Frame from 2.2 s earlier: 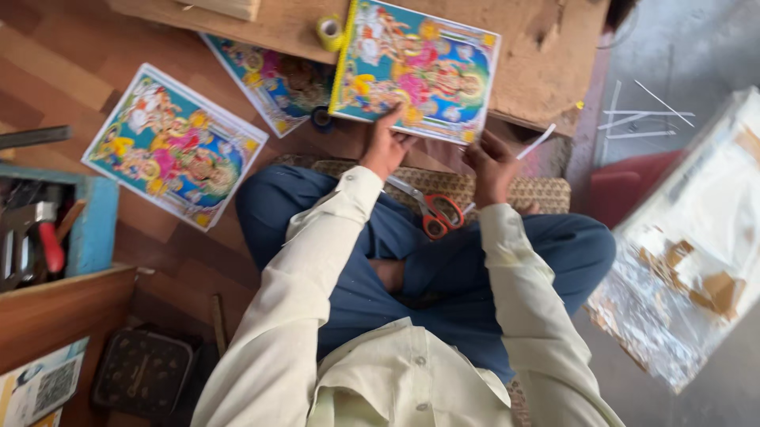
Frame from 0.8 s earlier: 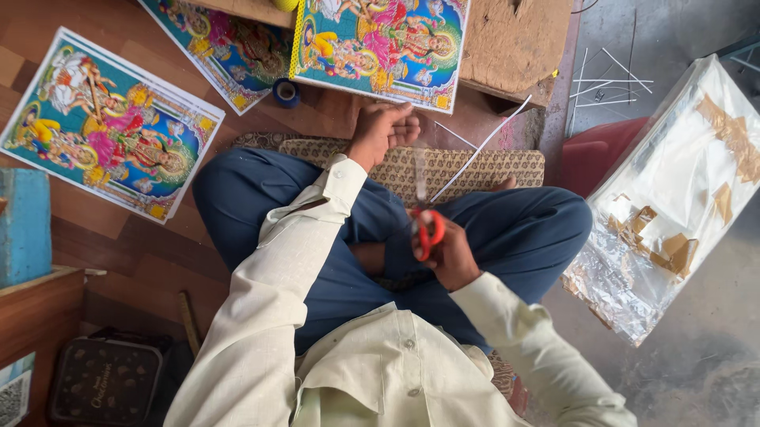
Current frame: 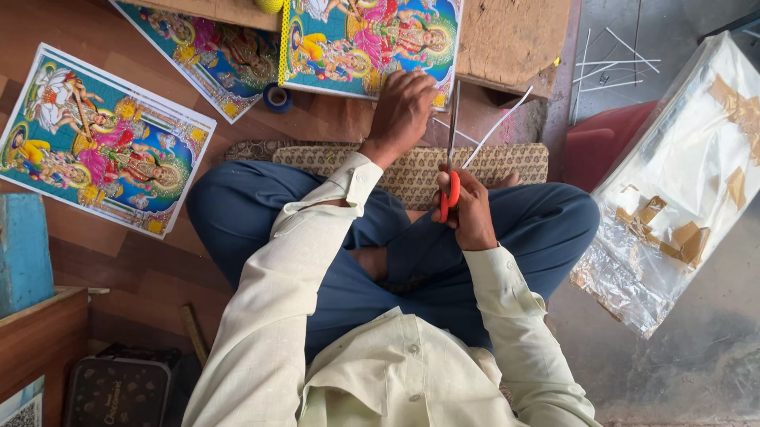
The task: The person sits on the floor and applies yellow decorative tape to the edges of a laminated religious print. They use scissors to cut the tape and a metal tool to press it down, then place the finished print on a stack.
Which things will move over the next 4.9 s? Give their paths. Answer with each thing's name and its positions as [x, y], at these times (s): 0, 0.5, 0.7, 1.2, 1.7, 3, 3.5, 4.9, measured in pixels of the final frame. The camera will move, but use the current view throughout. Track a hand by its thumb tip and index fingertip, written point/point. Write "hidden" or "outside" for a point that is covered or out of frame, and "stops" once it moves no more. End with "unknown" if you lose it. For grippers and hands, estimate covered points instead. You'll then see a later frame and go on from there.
laminated religious print with yellow edging: [372, 33] [367, 32] [364, 30] [377, 25] [401, 24] [383, 30] stops
orange-handled scissors: [450, 168] [447, 167] [445, 158] [453, 150] [471, 149] [460, 143] [456, 129] [459, 111]
left hand: [431, 104]/[435, 95] [430, 99]/[431, 92] [432, 102]/[429, 85] [437, 98]/[439, 105] [454, 98]/[456, 101] [444, 98]/[447, 102] [438, 93]/[440, 106] [421, 90]/[422, 93]
right hand: [448, 173]/[439, 168] [451, 172]/[432, 170] [447, 163]/[431, 162] [452, 157]/[441, 153] [470, 155]/[459, 148] [456, 145]/[447, 145] [451, 133]/[445, 148] [458, 115]/[444, 122]

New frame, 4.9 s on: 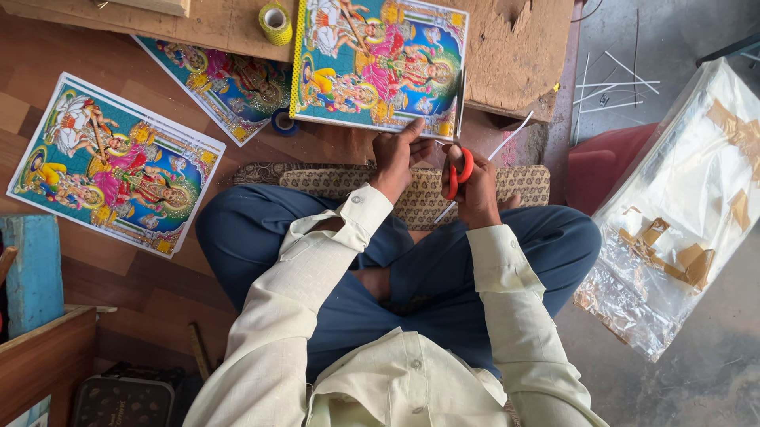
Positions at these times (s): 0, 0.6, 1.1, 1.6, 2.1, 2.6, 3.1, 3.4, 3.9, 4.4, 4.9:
laminated religious print with yellow edging: [379, 64] [381, 66] [379, 64] [378, 63] [377, 61] [377, 59] [378, 62] [384, 65] [402, 40] [407, 42] [432, 34]
orange-handled scissors: [457, 142] [457, 139] [456, 122] [456, 108] [457, 96] [458, 90] [499, 80] [555, 81] [569, 80] stops
left hand: [421, 120]/[421, 122] [420, 123]/[421, 124] [417, 122]/[419, 124] [418, 124]/[418, 127] [416, 125]/[417, 127] [415, 124]/[417, 126] [417, 126]/[418, 125] [427, 127]/[425, 124] [430, 103]/[429, 98] [435, 102]/[436, 102] [430, 91]/[431, 88]
right hand: [456, 147]/[443, 151] [456, 143]/[446, 155] [453, 125]/[446, 142] [456, 107]/[447, 125] [461, 95]/[446, 108] [457, 88]/[446, 105] [493, 77]/[487, 90] [548, 91]/[563, 80] [479, 104]/[490, 62] [502, 74]/[501, 65] [569, 82]/[568, 70]

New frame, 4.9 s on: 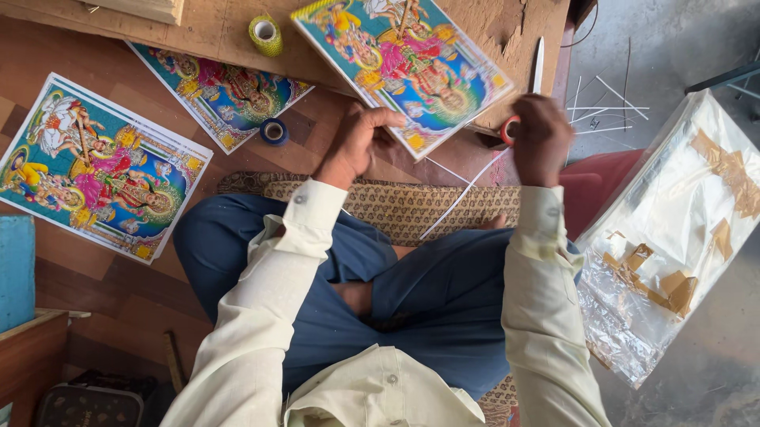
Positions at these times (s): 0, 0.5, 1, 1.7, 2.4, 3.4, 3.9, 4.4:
laminated religious print with yellow edging: [401, 59] [388, 58] [391, 54] [388, 34] [390, 25] [391, 48] stops
yellow tape roll: [266, 36] [266, 36] [266, 36] [266, 36] [278, 26] [391, 145] [368, 153] [311, 136]
left hand: [395, 116]/[398, 113] [368, 123]/[372, 132] [368, 136]/[372, 138] [349, 119]/[351, 109] [292, 54]/[273, 25] [401, 165]/[396, 155] [380, 154]/[361, 146] [341, 106]/[319, 104]
right hand: [534, 113]/[532, 102] [492, 122]/[481, 130] [470, 127]/[466, 127] [441, 135]/[456, 99] [417, 126]/[410, 116] [420, 148]/[417, 148] [412, 133]/[414, 138] [456, 106]/[455, 114]

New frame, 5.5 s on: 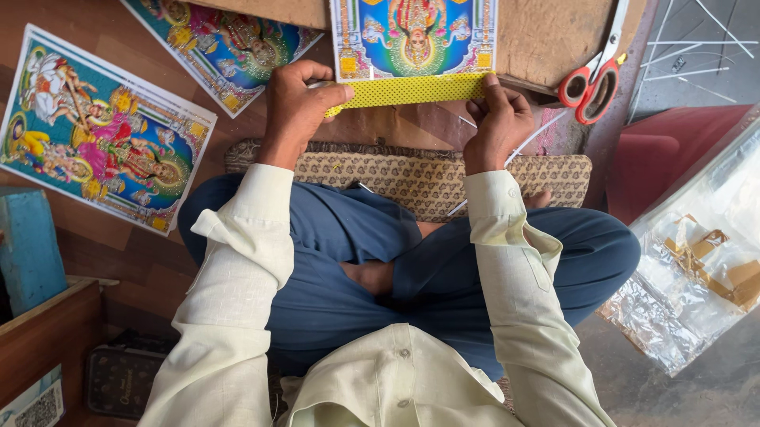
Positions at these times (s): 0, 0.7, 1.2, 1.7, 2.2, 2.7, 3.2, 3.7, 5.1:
yellow tape roll: [323, 100] [317, 99] [317, 92] [327, 115] [419, 189] [321, 96] [321, 95] [322, 97] [306, 114]
left hand: [349, 90]/[339, 78] [342, 84]/[330, 85] [341, 77]/[327, 81] [355, 109]/[335, 109] [438, 180]/[420, 179] [342, 87]/[326, 92] [339, 83]/[327, 89] [338, 84]/[330, 88] [326, 99]/[323, 103]
right hand: [496, 77]/[493, 89] [492, 73]/[492, 74] [493, 74]/[493, 74] [493, 74]/[495, 74] [500, 78]/[502, 76] [498, 80]/[500, 77] [496, 79]/[497, 77] [495, 81]/[497, 78] [390, 139]/[407, 95]

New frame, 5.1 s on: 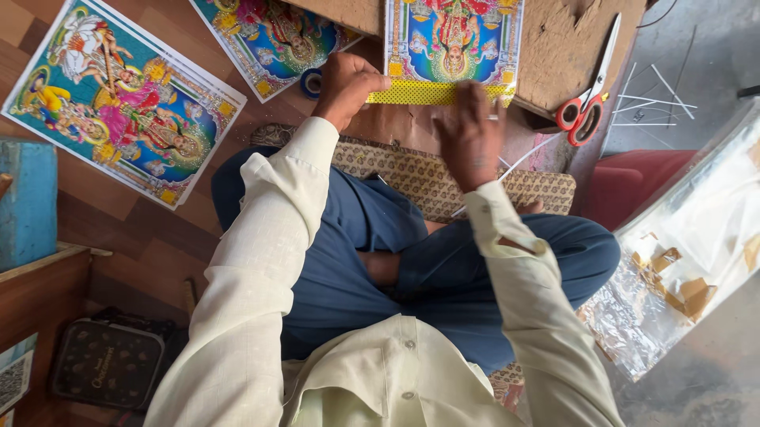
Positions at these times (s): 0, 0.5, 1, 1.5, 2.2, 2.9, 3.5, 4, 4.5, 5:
laminated religious print with yellow edging: [454, 28] [454, 28] [461, 14] [463, 31] [465, 32] [468, 26] outside [588, 41] [549, 184] [521, 175]
orange-handled scissors: [591, 97] [591, 97] [584, 109] [471, 204] [418, 165] [420, 187] [426, 204] [432, 219] stops
yellow tape roll: [363, 93] [366, 106] [397, 106] [394, 98] [397, 101] [356, 8] outside [347, 27] stops
left hand: [387, 80]/[382, 84] [384, 94]/[382, 98] [400, 90]/[399, 56] [396, 93]/[406, 66] [398, 90]/[410, 62] [367, 26]/outside outside [451, 67]/[447, 45] [499, 151]/[486, 126] [484, 133]/[475, 132]
right hand: [436, 120]/[461, 82] [527, 123]/[552, 99] [561, 128]/[602, 122] [494, 190]/[461, 179] [411, 183]/[402, 171] [431, 214]/[431, 184] [427, 95]/[419, 91] [600, 129]/[613, 131] [645, 209]/[667, 191] [628, 172]/[616, 170]

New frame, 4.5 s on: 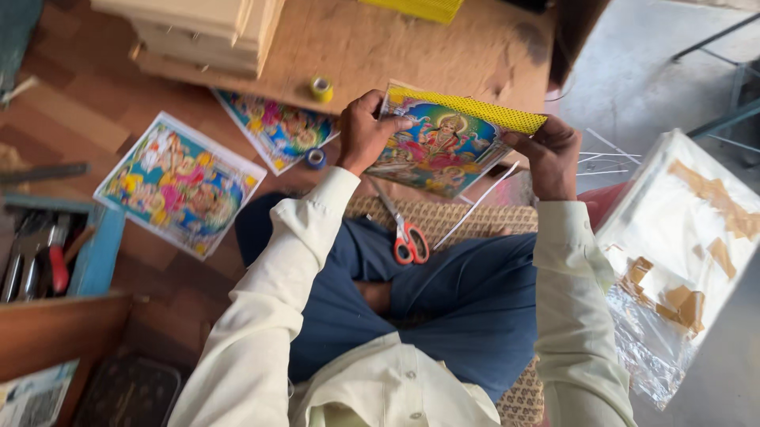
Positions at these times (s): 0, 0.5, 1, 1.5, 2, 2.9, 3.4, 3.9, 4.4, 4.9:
laminated religious print with yellow edging: [449, 140] [437, 146] [442, 150] [439, 153] [431, 153] [422, 150] [436, 153] [433, 146] [438, 160] [438, 144]
orange-handled scissors: [401, 225] [401, 225] [401, 225] [401, 225] [401, 225] [401, 225] [401, 225] [401, 225] [401, 225] [391, 199]
left hand: [408, 120]/[397, 106] [398, 112]/[395, 115] [398, 114]/[393, 125] [396, 118]/[389, 126] [392, 120]/[380, 127] [399, 118]/[381, 128] [404, 119]/[383, 135] [408, 118]/[395, 126] [393, 130]/[396, 134] [402, 120]/[396, 129]
right hand: [508, 138]/[513, 122] [503, 129]/[499, 132] [504, 134]/[500, 138] [503, 140]/[498, 143] [478, 146]/[499, 120] [446, 134]/[455, 129] [481, 133]/[492, 121] [451, 147]/[439, 130] [496, 153]/[489, 141] [379, 209]/[380, 205]

